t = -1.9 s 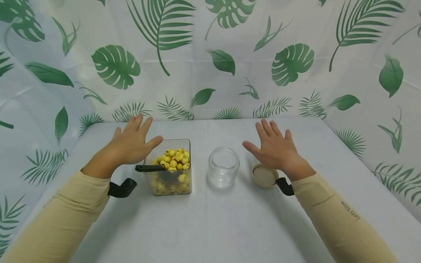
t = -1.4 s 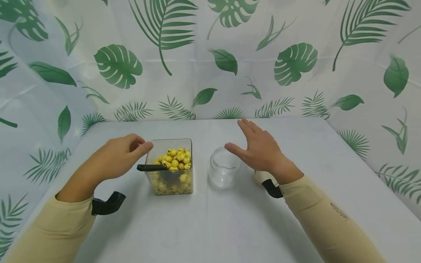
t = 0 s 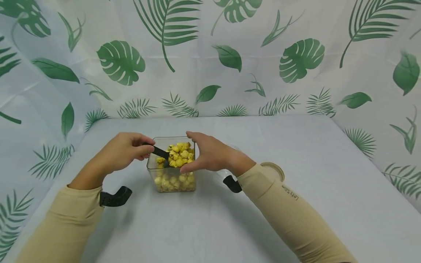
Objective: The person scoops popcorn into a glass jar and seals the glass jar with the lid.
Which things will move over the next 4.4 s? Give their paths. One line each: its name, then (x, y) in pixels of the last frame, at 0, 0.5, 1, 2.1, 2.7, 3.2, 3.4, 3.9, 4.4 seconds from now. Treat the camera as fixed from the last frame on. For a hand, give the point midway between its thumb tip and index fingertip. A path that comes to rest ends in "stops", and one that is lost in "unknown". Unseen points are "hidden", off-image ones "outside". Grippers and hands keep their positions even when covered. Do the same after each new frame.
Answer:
black plastic scoop: (166, 156) (165, 154) (164, 153) (159, 151) (161, 153) (158, 149) (156, 148) (157, 143) (177, 138)
left hand: (163, 146) (158, 144) (156, 144) (144, 143) (146, 145) (144, 141) (143, 141) (142, 136) (162, 130)

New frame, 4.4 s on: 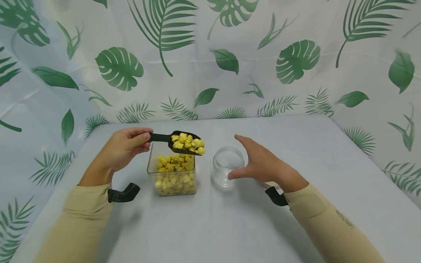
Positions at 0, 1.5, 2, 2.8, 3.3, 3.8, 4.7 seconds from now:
black plastic scoop: (176, 141) (205, 145) (207, 146) (191, 143) (169, 142) (159, 147) (163, 151)
left hand: (160, 133) (191, 134) (192, 133) (172, 132) (149, 130) (144, 132) (158, 132)
right hand: (238, 155) (235, 159) (235, 159) (236, 154) (210, 150) (191, 153) unknown

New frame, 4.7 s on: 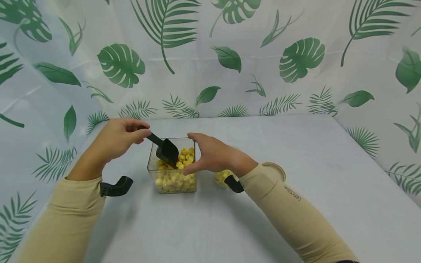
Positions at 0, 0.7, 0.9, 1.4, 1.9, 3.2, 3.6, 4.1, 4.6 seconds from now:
black plastic scoop: (164, 148) (168, 152) (171, 153) (171, 153) (174, 157) (172, 157) (169, 157) (168, 156) (166, 153)
left hand: (159, 130) (163, 136) (169, 137) (169, 139) (172, 143) (163, 147) (157, 149) (154, 150) (152, 148)

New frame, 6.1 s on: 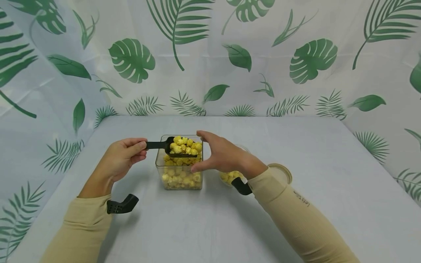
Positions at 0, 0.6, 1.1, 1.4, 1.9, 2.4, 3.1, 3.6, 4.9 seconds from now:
black plastic scoop: (171, 146) (175, 146) (170, 145) (171, 146) (175, 147) (172, 147) (176, 147) (174, 147) (198, 140)
left hand: (155, 142) (159, 142) (153, 141) (155, 142) (159, 143) (157, 144) (160, 143) (158, 144) (179, 134)

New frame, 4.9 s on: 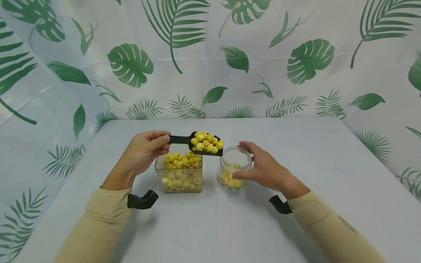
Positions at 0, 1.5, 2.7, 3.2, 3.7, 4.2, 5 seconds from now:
black plastic scoop: (196, 142) (214, 146) (202, 143) (174, 139) (165, 143) (167, 145) (181, 152)
left hand: (177, 136) (200, 133) (184, 129) (154, 127) (151, 128) (166, 129) (182, 138)
right hand: (242, 159) (243, 158) (241, 154) (217, 145) (198, 150) unknown

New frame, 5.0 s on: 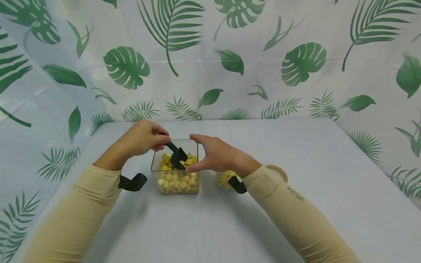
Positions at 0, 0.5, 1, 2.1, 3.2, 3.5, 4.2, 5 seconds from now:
black plastic scoop: (177, 153) (178, 155) (181, 160) (178, 161) (174, 157) (173, 156) (172, 153) (166, 149)
left hand: (178, 139) (177, 142) (182, 148) (175, 147) (162, 146) (159, 145) (157, 145) (150, 142)

